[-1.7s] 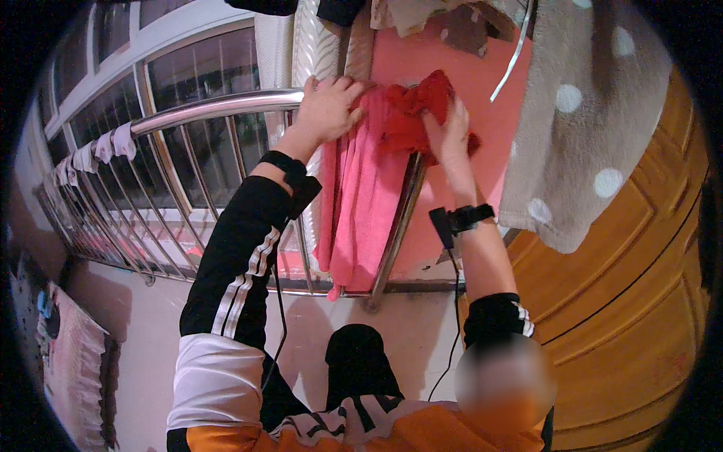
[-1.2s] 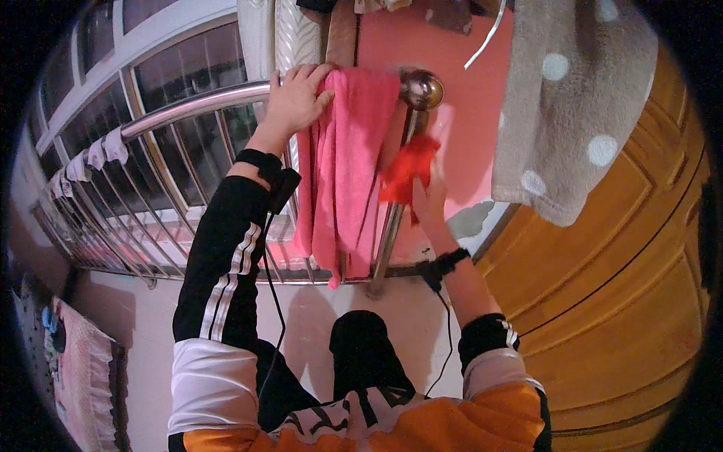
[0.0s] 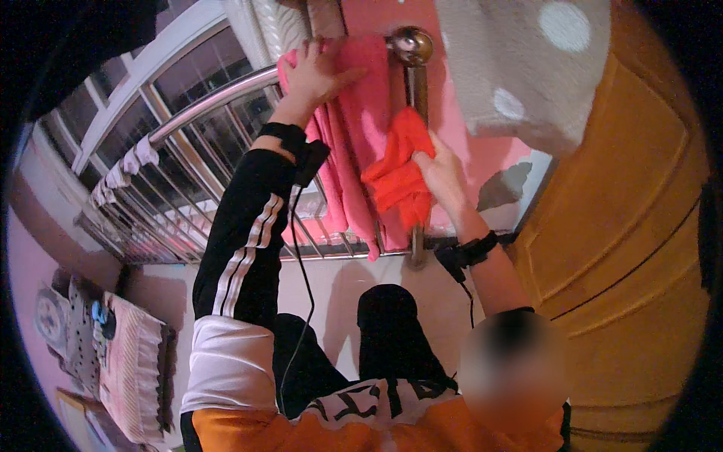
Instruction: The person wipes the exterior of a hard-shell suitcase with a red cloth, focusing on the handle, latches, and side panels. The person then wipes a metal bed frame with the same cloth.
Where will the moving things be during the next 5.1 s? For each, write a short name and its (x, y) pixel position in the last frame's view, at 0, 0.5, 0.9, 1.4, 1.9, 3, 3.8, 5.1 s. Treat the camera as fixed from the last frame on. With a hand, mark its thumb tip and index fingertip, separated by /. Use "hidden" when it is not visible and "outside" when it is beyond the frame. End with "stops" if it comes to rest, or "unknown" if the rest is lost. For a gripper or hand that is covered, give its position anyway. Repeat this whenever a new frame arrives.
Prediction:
red cloth: (401, 169) (369, 57) (289, 76) (248, 90) (257, 91) (286, 98) (343, 176) (258, 81)
left hand: (355, 69)/(339, 39) (313, 34)/(321, 23) (258, 138)/(255, 130) (275, 175)/(272, 164) (256, 200)/(256, 193) (277, 201)/(285, 189) (276, 204)/(283, 198) (278, 203)/(273, 192)
right hand: (415, 153)/(414, 132) (379, 58)/(384, 32) (273, 93)/(265, 63) (239, 111)/(214, 100) (254, 102)/(231, 89) (276, 122)/(281, 99) (332, 164)/(336, 153) (260, 93)/(232, 65)

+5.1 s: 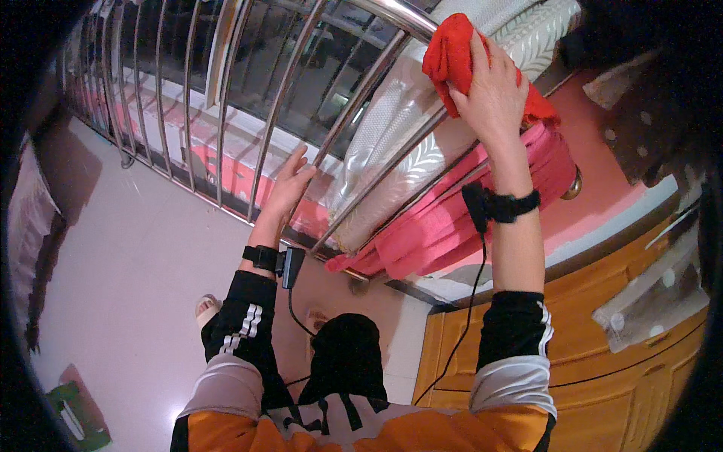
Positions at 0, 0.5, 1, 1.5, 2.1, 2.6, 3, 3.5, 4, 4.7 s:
red cloth: (472, 70) outside (463, 67) (497, 103) (439, 42) (440, 49) (366, 87) (334, 147) (302, 184) (326, 181)
left hand: (313, 166)/(303, 146) (294, 158)/(277, 128) (317, 165)/(304, 133) (328, 172)/(319, 143) (338, 171)/(331, 147) (335, 171)/(330, 143) (320, 165)/(310, 141) (322, 171)/(315, 158) (294, 164)/(296, 153) (320, 169)/(320, 174)
right hand: (453, 74)/(476, 33) (322, 1)/outside (454, 82)/(464, 36) (480, 109)/(510, 86) (404, 49)/(433, 9) (406, 57)/(419, 17) (344, 103)/(373, 72) (309, 170)/(335, 139) (326, 193)/(350, 165) (309, 197)/(314, 178)

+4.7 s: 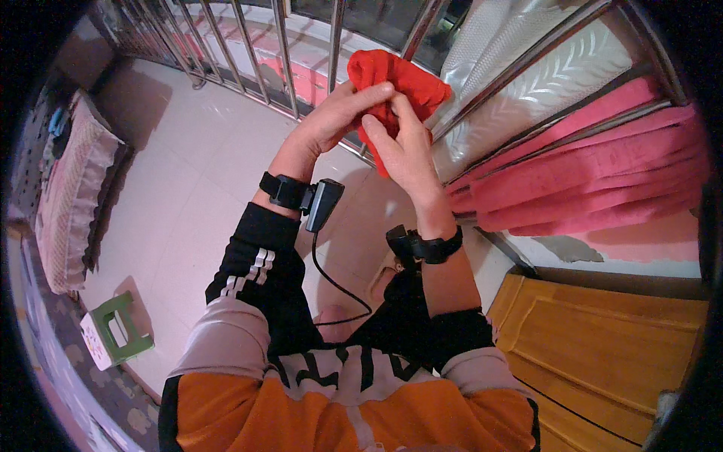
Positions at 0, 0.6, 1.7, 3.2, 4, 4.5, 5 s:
red cloth: (395, 96) (409, 66) (376, 135) (389, 170) (411, 216) (405, 194) (404, 186)
pink towel: (587, 169) (587, 169) (587, 169) (587, 169) (587, 169) (560, 207) (577, 201)
left hand: (383, 80)/(391, 88) (396, 58)/(402, 59) (382, 138)/(379, 120) (401, 191)/(397, 171) (407, 223)/(415, 218) (401, 191)/(406, 184) (402, 185)/(406, 174)
right hand: (368, 116)/(380, 92) (442, 109)/(432, 103) (415, 138)/(410, 133) (450, 164)/(451, 155) (454, 175)/(456, 176) (553, 174)/(573, 184) (454, 234)/(463, 227)

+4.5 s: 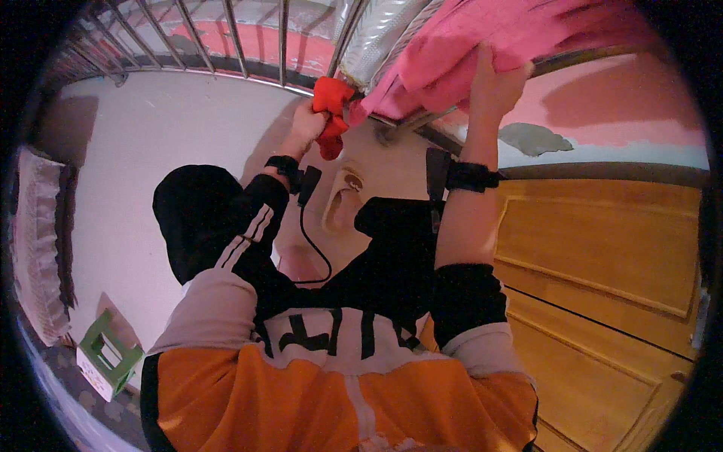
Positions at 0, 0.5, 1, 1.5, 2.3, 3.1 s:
red cloth: (331, 113) (326, 104) (324, 83) (312, 54) (305, 46) (467, 89)
pink towel: (486, 51) (499, 28) (499, 28) (539, 39) (507, 50) (504, 5)
left hand: (326, 111)/(331, 103) (322, 103)/(326, 92) (323, 80)/(323, 67) (305, 57)/(306, 40) (299, 49)/(293, 29) (459, 93)/(468, 69)
right hand: (483, 45)/(512, 56) (388, 136)/(399, 129) (422, 110)/(441, 101) (583, 19)/(595, 25) unknown

